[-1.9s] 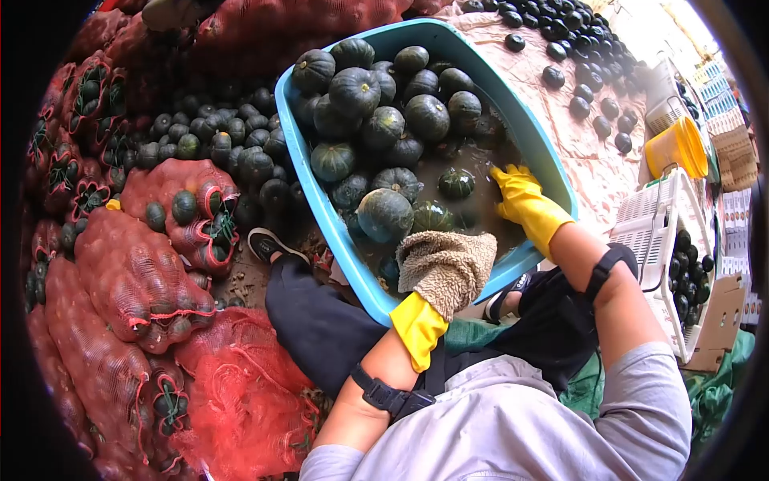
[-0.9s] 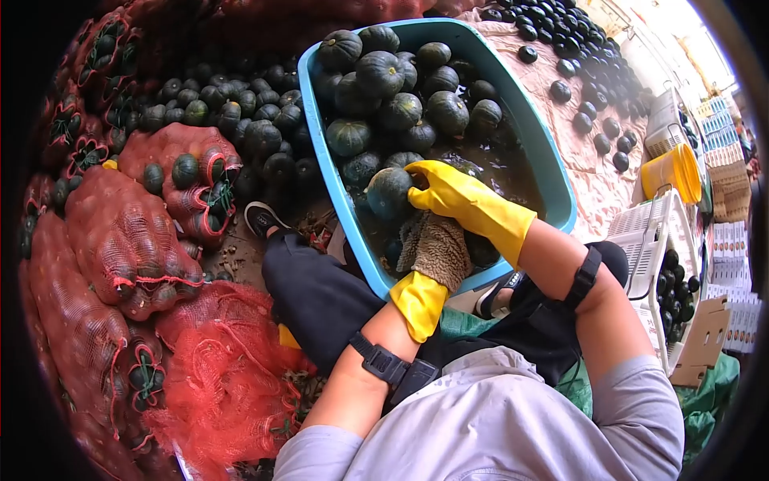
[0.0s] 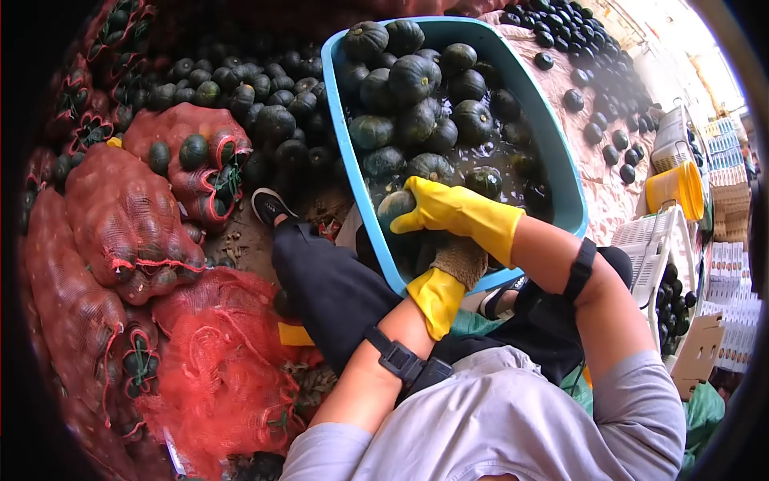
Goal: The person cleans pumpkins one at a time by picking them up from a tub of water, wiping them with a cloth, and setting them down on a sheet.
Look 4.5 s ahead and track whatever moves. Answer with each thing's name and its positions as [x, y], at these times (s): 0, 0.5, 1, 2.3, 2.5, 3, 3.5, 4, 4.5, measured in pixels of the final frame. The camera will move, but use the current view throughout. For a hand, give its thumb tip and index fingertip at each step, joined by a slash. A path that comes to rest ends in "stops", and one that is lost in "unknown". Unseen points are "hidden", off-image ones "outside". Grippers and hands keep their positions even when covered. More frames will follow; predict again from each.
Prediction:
dark green pumpkin: hidden [470, 225] [469, 234] [464, 249] [465, 253] [463, 252] [474, 246] [465, 259] [464, 254]
green pumpkin with an orange patch: [398, 210] [513, 168] [473, 185] [463, 191] [461, 190] [459, 186] [459, 182] [444, 187] [447, 187]
left hand: [478, 245]/[473, 227] [493, 229]/[474, 191] [492, 236]/[468, 179] [456, 215]/[442, 178] [461, 204]/[451, 180] [455, 221]/[437, 177] [468, 235]/[450, 178] [451, 230]/[444, 180] [448, 213]/[438, 176]
right hand: [395, 229]/[406, 192] [529, 154]/[508, 150] [490, 186]/[480, 172] [470, 196]/[471, 169] [466, 208]/[471, 169] [473, 212]/[472, 162] [474, 211]/[473, 161] [456, 220]/[457, 170] [453, 214]/[461, 167]

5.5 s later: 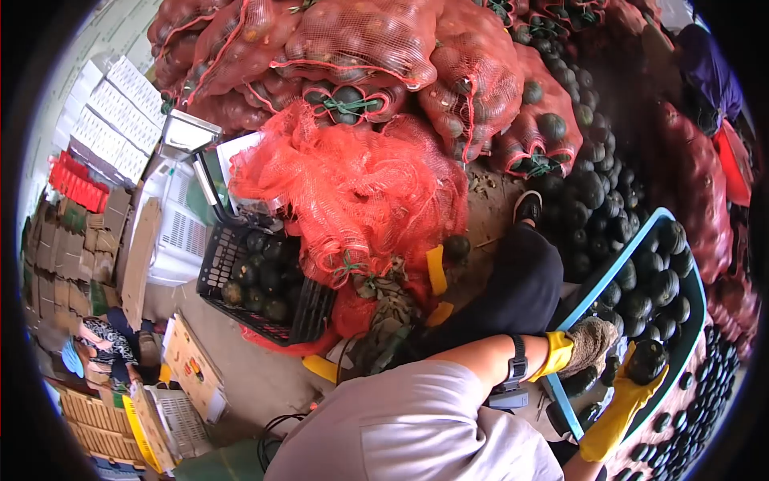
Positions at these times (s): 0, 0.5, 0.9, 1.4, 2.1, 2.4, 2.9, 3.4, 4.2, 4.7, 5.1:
dark green pumpkin: hidden hidden hidden [601, 371] [626, 365] [623, 367] [619, 354] [621, 360] [598, 362] stops
green pumpkin with an orange patch: [646, 361] [311, 245] hidden hidden hidden hidden hidden hidden hidden hidden hidden
small glossy green pumpkin: [612, 373] [612, 373] [612, 373] [612, 373] [612, 373] [612, 373] [612, 373] [612, 373] [603, 364] [636, 352] [615, 346]
left hand: [595, 356]/[603, 340] [600, 351]/[603, 339] [602, 349]/[603, 339] [604, 362]/[621, 344] [622, 381]/[641, 350] [610, 384]/[631, 350] [622, 359]/[631, 337] [613, 385]/[634, 355] [593, 347]/[594, 346] [634, 371]/[645, 352] [627, 355]/[639, 341]
right hand: [661, 358]/[658, 348] [455, 293]/[467, 238] [585, 371]/[605, 359] [587, 374]/[612, 357] [635, 359]/[643, 348] [638, 365]/[646, 353] [613, 350]/[622, 347] [608, 353]/[630, 350] [598, 353]/[611, 357] [637, 342]/[640, 351] [617, 342]/[633, 336]

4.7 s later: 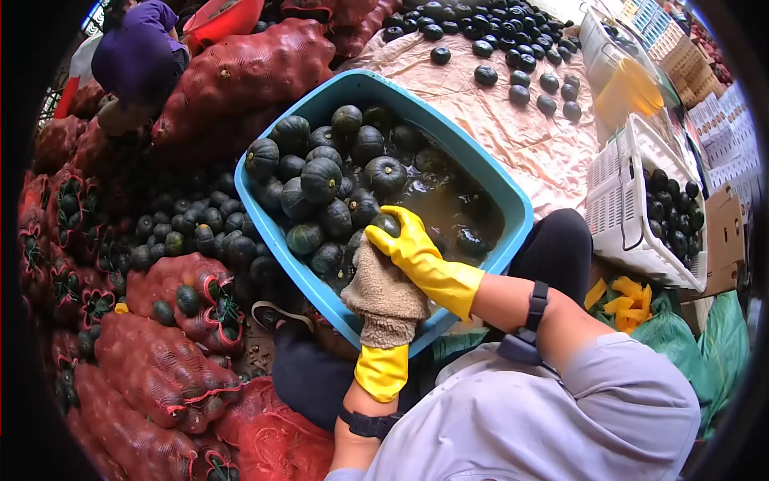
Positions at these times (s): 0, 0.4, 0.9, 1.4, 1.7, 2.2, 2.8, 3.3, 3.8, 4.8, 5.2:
small glossy green pumpkin: [384, 228] [376, 272] [383, 257] [388, 271] [383, 259] [376, 247] [676, 156] hidden hidden hidden hidden
yellowish green pumpkin: hidden hidden hidden hidden hidden hidden hidden hidden hidden [402, 231] [419, 220]
left hand: [403, 252]/[381, 228] [386, 254]/[369, 230] [407, 256]/[373, 231] [402, 265]/[366, 239] [385, 257]/[365, 241] [362, 242]/[359, 226] [347, 245]/[364, 235] [355, 236]/[370, 230] [363, 232]/[373, 232] [386, 279]/[365, 249] [383, 266]/[375, 250]
right hand: [371, 232]/[387, 208] [367, 284]/[362, 249] [378, 259]/[372, 226] [384, 288]/[376, 244] [380, 276]/[382, 233] [365, 262]/[375, 223] [623, 109]/[609, 102] [411, 211]/[415, 187] [405, 217]/[410, 186] [383, 273]/[383, 236] [409, 234]/[380, 245]

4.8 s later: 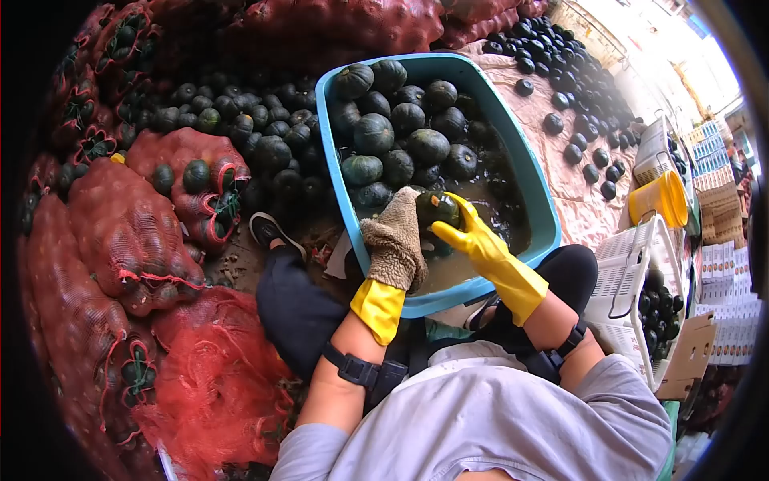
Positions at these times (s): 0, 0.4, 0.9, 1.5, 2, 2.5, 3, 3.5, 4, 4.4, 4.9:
yellowish green pumpkin: [437, 210] [459, 207] [450, 187] [232, 343] outside hidden hidden hidden hidden hidden hidden
small dark green pumpkin: hidden hidden hidden hidden hidden hidden [492, 205] [457, 211] [447, 213] [439, 215] [439, 221]
left hand: [428, 235]/[425, 199] [434, 221]/[432, 205] [423, 219]/[415, 207] [406, 253]/[399, 248] [410, 237]/[407, 234] [426, 203]/[427, 198] [433, 189]/[445, 186] [474, 224]/[459, 183] [472, 220]/[464, 188] [461, 227]/[437, 195] [457, 228]/[446, 201]
right hand: [436, 225]/[442, 197] [476, 202]/[439, 203] [471, 175]/[431, 167] [177, 354]/[174, 315] [334, 279]/[342, 229] [489, 228]/[493, 201] [492, 198]/[488, 183] [439, 207]/[448, 193] [435, 205]/[440, 187] [429, 227]/[441, 196] [430, 237]/[442, 203]

